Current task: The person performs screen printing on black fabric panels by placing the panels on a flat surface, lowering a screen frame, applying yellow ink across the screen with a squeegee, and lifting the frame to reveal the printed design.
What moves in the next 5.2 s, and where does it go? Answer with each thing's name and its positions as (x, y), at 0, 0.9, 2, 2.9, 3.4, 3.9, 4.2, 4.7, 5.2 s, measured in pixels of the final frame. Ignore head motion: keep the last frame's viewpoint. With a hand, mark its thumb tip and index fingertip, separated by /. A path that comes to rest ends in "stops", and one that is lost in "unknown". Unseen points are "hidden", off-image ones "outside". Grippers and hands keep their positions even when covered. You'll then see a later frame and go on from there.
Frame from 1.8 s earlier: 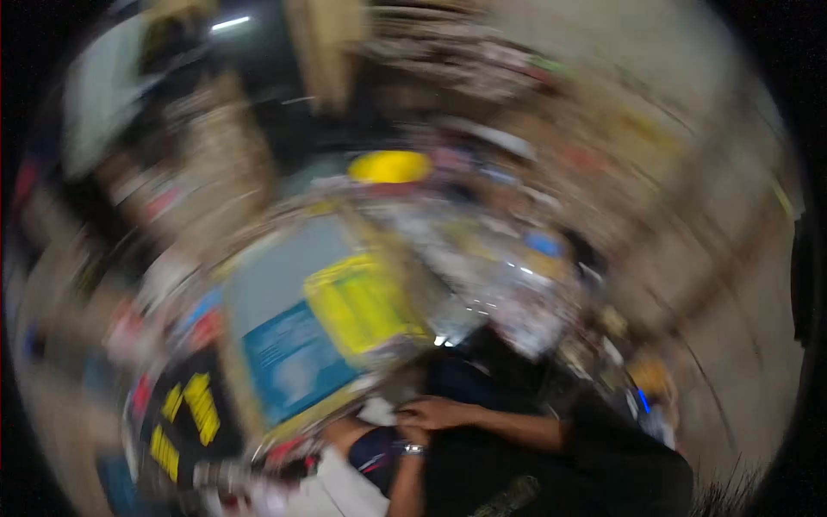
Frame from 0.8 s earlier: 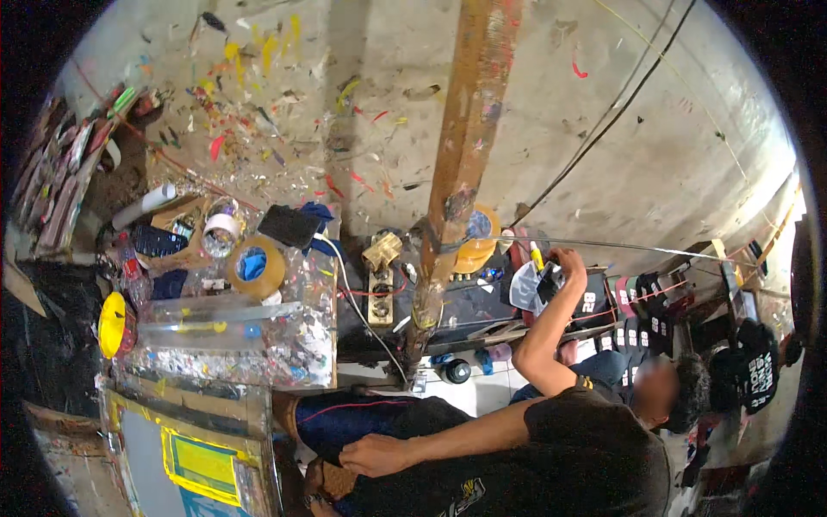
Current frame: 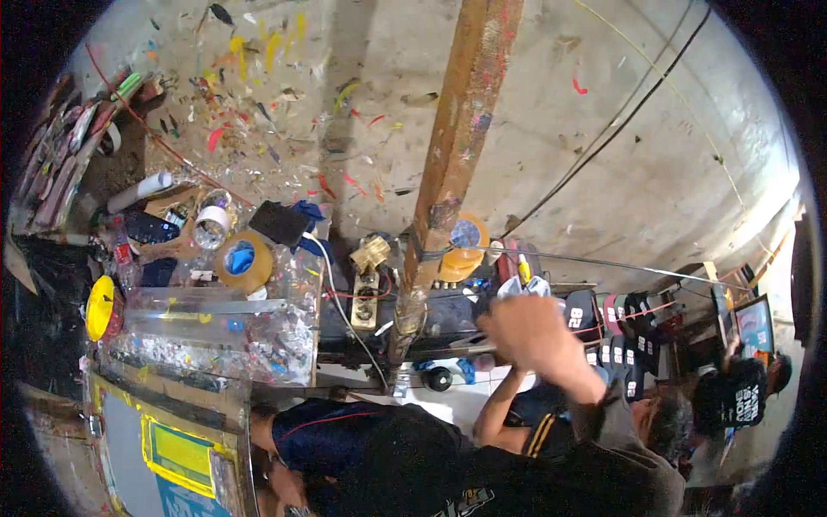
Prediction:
small black device: hidden (355, 401) (291, 464) (327, 475) (319, 475) (306, 473) (303, 466) (289, 469) (290, 469)
left hand: (291, 465)/(281, 465) (340, 465)/(324, 451) (309, 470)/(286, 463) (325, 477)/(305, 471) (318, 479)/(296, 469) (315, 484)/(296, 483) (321, 472)/(296, 477) (315, 468)/(282, 464) (322, 469)/(286, 463)
right hand: (491, 328)/(506, 327) (351, 417)/(359, 402) (294, 468)/(279, 449) (332, 463)/(330, 476) (316, 454)/(314, 464) (308, 437)/(298, 448) (301, 420)/(301, 428) (285, 466)/(264, 452) (300, 478)/(290, 475)

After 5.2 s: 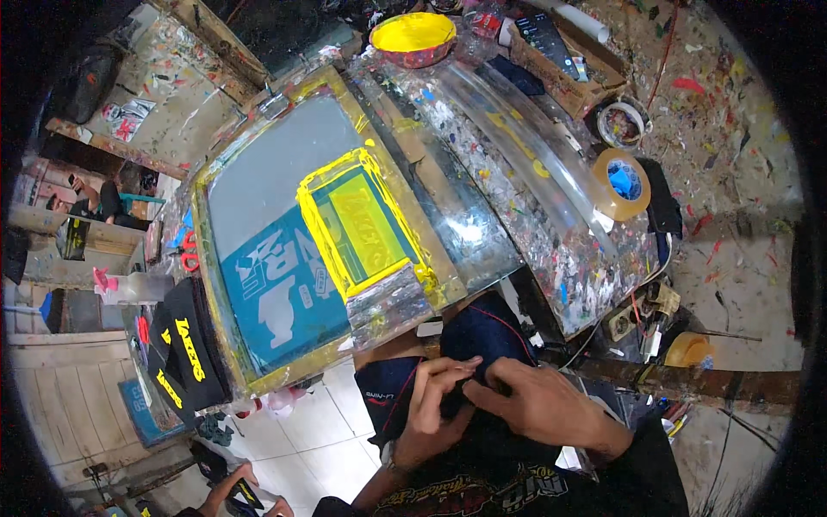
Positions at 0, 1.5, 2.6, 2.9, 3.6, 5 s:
small black device: (468, 379) (454, 391) (454, 374) (447, 373) (442, 376) (446, 380)
left hand: (478, 397)/(470, 368) (456, 398)/(454, 368) (464, 389)/(450, 356) (460, 378)/(433, 353) (460, 380)/(426, 362) (455, 386)/(435, 366)
right hand: (484, 408)/(471, 390) (476, 402)/(471, 376) (500, 367)/(490, 345) (482, 390)/(474, 370) (463, 405)/(457, 389) (480, 396)/(457, 379)

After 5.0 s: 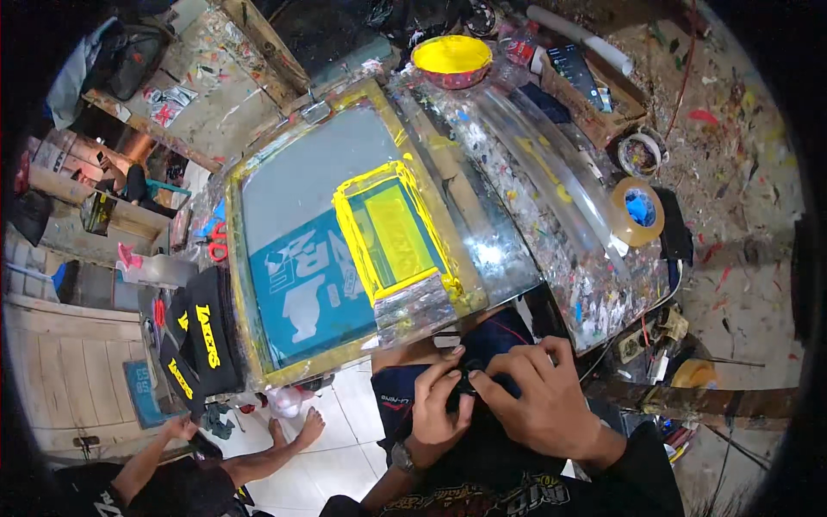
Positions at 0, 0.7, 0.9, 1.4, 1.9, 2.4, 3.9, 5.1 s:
small black device: (465, 380) (459, 382) (457, 384) (542, 340) (597, 293) stops
screen printing frame: (339, 238) (339, 238) (339, 238) (339, 238) (339, 238) (321, 240) (316, 233) (223, 103)
small squeegee: (413, 310) (413, 310) (413, 310) (413, 310) (413, 310) (393, 277) (374, 238) (179, 8)
left hand: (471, 390)/(454, 369) (473, 387)/(453, 367) (473, 387)/(451, 367) (539, 373)/(521, 321) (415, 388)/(383, 364) (364, 362)/(327, 336) (365, 371)/(325, 347) (397, 306)/(354, 311)
right hand: (495, 398)/(476, 379) (483, 395)/(473, 372) (482, 396)/(472, 372) (545, 350)/(557, 319) (615, 292)/(622, 276) (407, 275)/(406, 261) (394, 237)/(392, 225) (135, 49)/(231, 10)

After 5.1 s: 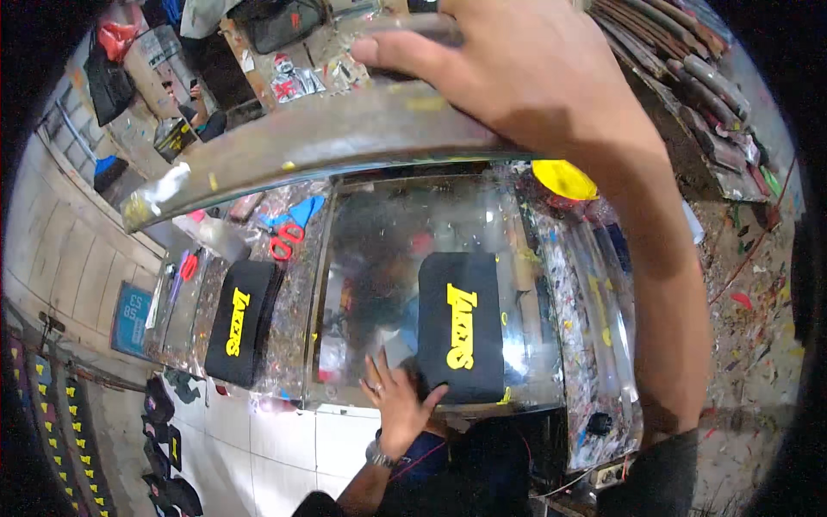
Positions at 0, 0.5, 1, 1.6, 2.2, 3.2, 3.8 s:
screen printing frame: (375, 136) (357, 112) (360, 152) (366, 213) (388, 290) (394, 288) (370, 275)
small squeegee: (420, 32) hidden hidden (419, 125) (437, 340) (447, 281) (439, 351)
black fabric panel: (461, 326) (220, 316) stops
black fabric panel: hidden (435, 338) (465, 328) (458, 337) hidden hidden hidden
left hand: (433, 382)/(392, 370) (187, 370)/(178, 362) (445, 410)/(444, 369) (412, 396)/(380, 338) (371, 412)/(371, 402) (373, 417)/(372, 415) (334, 401)/(325, 385)
right hand: (369, 44)/(468, 81) outside unknown

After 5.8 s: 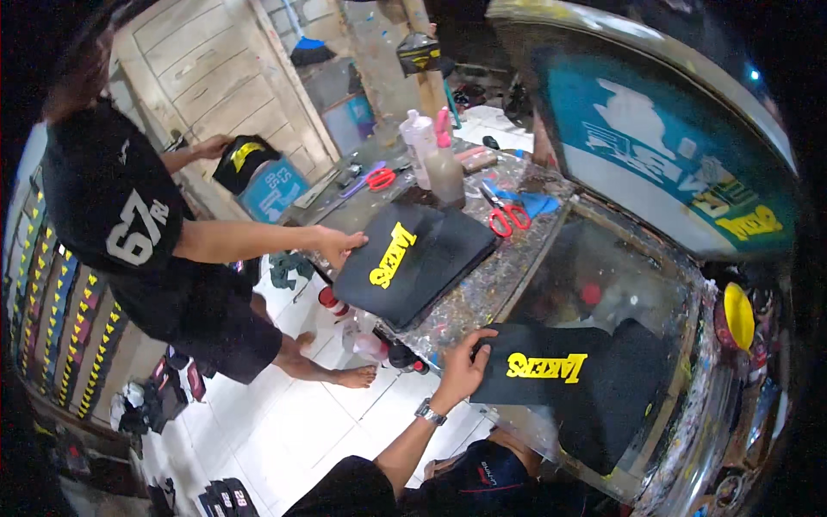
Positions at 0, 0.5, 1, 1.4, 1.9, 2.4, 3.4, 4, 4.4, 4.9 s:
screen printing frame: hidden hidden (729, 212) (677, 198) (588, 327) (586, 327) (619, 253) (658, 203) (656, 181) (718, 232)
small squeegee: hidden hidden hidden (779, 211) (604, 419) (649, 332) (760, 311) (791, 223) hidden hidden
black fabric panel: (543, 366) (397, 244) stops
black fabric panel: (618, 403) (618, 403) (625, 402) (617, 397) hidden hidden (619, 399) (485, 317) (331, 209) (370, 227)
left hand: (487, 348)/(492, 334) (367, 286)/(354, 268) (563, 463)/(587, 432) (563, 456)/(589, 426) (513, 420)/(505, 413) (501, 426)/(493, 415) (568, 462)/(589, 426) (411, 319)/(412, 301) (303, 243)/(290, 230) (561, 458)/(585, 426)

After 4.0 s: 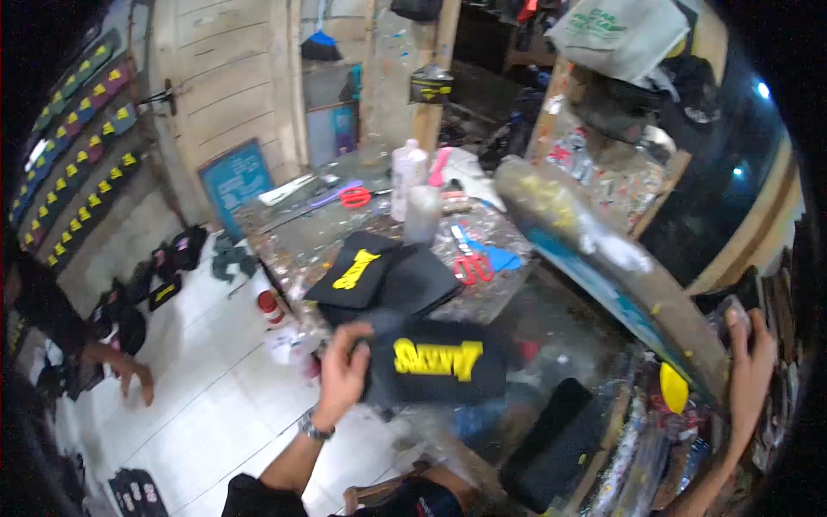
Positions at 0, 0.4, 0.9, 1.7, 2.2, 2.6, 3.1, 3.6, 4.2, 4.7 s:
screen printing frame: (614, 284) (617, 266) (668, 317) (566, 388) (520, 382) (516, 383) (589, 391) (672, 298) (661, 285) (653, 274)
small squeegee: (731, 314) hidden hidden (576, 457) (550, 422) (544, 441) (597, 462) hidden hidden hidden
black fabric panel: (435, 359) (297, 216) (337, 248) stops
black fabric panel: (553, 446) (553, 446) (558, 443) hidden hidden hidden hidden (541, 450) (402, 304) (402, 304)
left hand: (362, 350)/(366, 332) (258, 245)/(248, 227) (493, 495)/(516, 467) (481, 448)/(469, 420) (441, 462)/(428, 456) (436, 466)/(424, 452) (483, 455)/(474, 437) (476, 484)/(494, 476) (343, 325)/(336, 301) (496, 495)/(518, 466)
right hand: (736, 321)/(756, 314) (734, 293)/(743, 277) (734, 267)/(730, 271) (564, 459)/(587, 454) (552, 429)/(555, 421) (549, 452)/(553, 433) (587, 466)/(609, 469) (724, 273)/(728, 310) unknown

